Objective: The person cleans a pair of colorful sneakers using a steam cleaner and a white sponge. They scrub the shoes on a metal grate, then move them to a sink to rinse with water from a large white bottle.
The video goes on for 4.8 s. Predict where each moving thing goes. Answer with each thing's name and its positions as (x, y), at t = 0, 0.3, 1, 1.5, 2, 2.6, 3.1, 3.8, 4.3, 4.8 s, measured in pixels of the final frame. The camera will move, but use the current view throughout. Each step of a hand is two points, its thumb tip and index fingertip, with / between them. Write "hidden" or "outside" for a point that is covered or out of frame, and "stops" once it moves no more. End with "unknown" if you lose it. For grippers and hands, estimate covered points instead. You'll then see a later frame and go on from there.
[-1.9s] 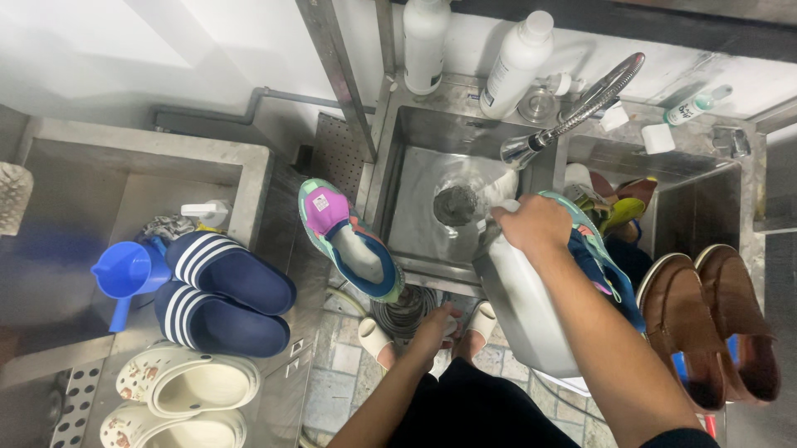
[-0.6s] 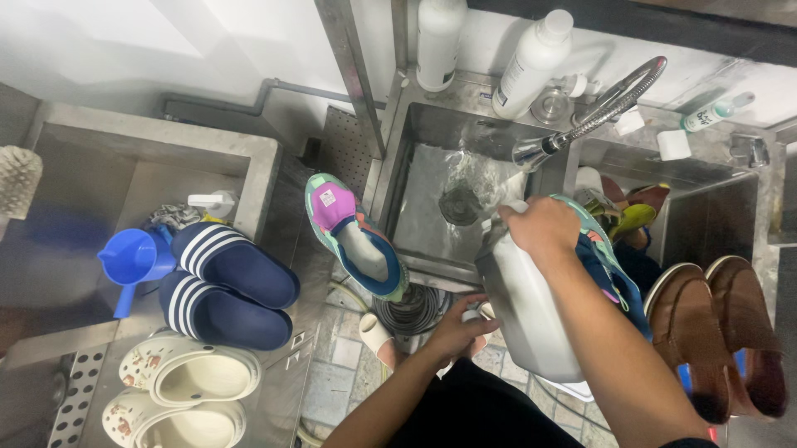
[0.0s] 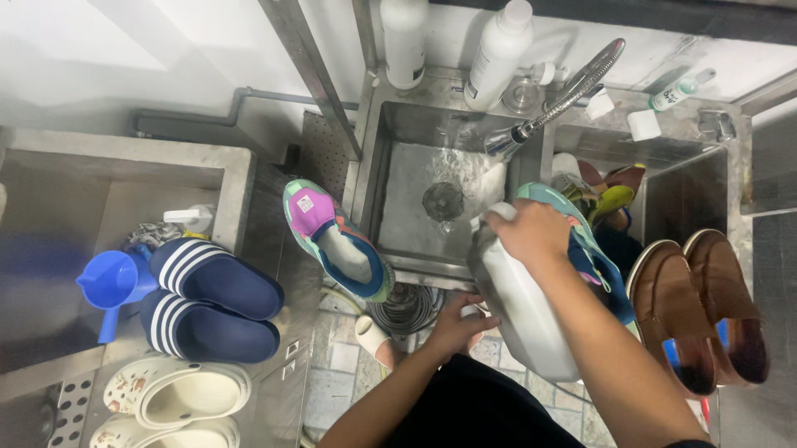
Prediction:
large white plastic jug: (523, 302) (527, 296) (522, 294) (521, 291) (527, 297) (522, 297) (520, 347) (527, 382) outside outside
white jug cap: (472, 312) (480, 311) (478, 310) (478, 307) (474, 312) (446, 295) (468, 260) (503, 317) hidden hidden
left hand: (496, 324)/(486, 302) (505, 320)/(491, 300) (501, 321)/(485, 301) (503, 315)/(487, 299) (470, 294)/(483, 298) (443, 289)/(449, 278) (465, 268)/(467, 247) (527, 320)/(498, 304) (636, 423)/(609, 399) outside
right hand: (486, 215)/(513, 217) (494, 208)/(520, 210) (479, 217)/(501, 215) (483, 205)/(507, 205) (487, 221)/(507, 214) (481, 220)/(505, 216) (521, 324)/(536, 310) (537, 413)/(553, 408) outside outside

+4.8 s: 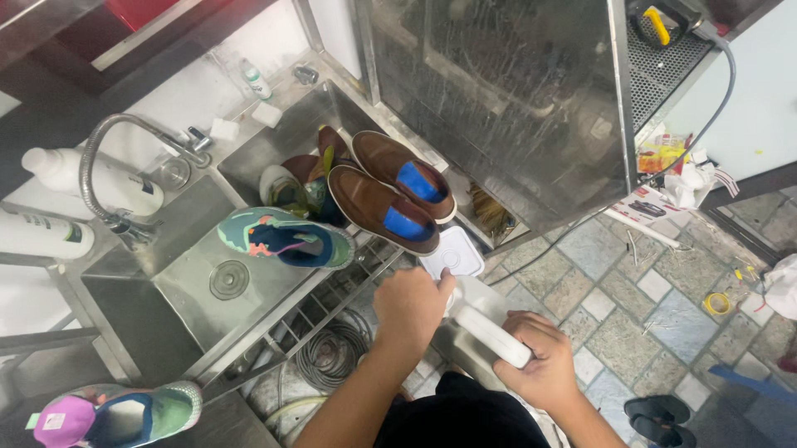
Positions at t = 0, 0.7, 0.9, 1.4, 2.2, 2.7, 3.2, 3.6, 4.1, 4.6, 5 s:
large white plastic jug: (478, 330) (493, 309) (489, 311) (490, 325) (472, 316) (476, 317) (484, 325) (499, 336) (520, 342) (488, 282) (378, 172)
white jug cap: hidden hidden hidden (450, 298) (444, 276) (440, 280) (447, 292) (462, 306) (464, 302) (472, 214) (335, 112)
left hand: (448, 270)/(423, 294) (476, 270)/(453, 259) (466, 282)/(477, 257) (457, 317)/(480, 291) (439, 286)/(463, 259) (448, 315)/(438, 269) (457, 300)/(458, 276) (464, 310)/(488, 304) (473, 335)/(469, 292) (331, 277)/(336, 262) (191, 331)/(189, 319)
right hand: (497, 361)/(508, 350) (519, 320)/(528, 312) (521, 321)/(529, 312) (530, 341)/(534, 328) (509, 333)/(517, 325) (503, 340)/(513, 332) (516, 347)/(525, 338) (530, 354)/(539, 349) (553, 370)/(559, 362) (537, 313)/(549, 312) (401, 178)/(409, 172)

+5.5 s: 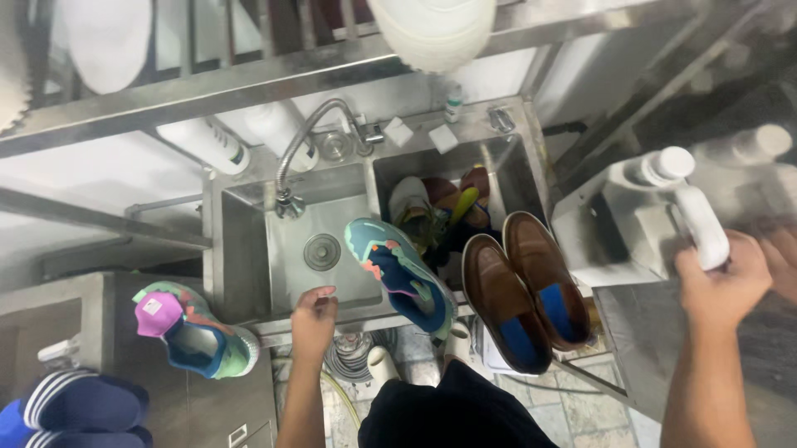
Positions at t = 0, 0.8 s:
large white plastic jug: (629, 224) (653, 183)
colorful sneaker with purple tongue: (196, 332) (262, 281)
colorful teal sneaker: (400, 275) (462, 226)
left hand: (331, 296)/(330, 284) (297, 320)/(271, 312)
right hand: (688, 245)/(704, 239) (504, 255)/(508, 227)

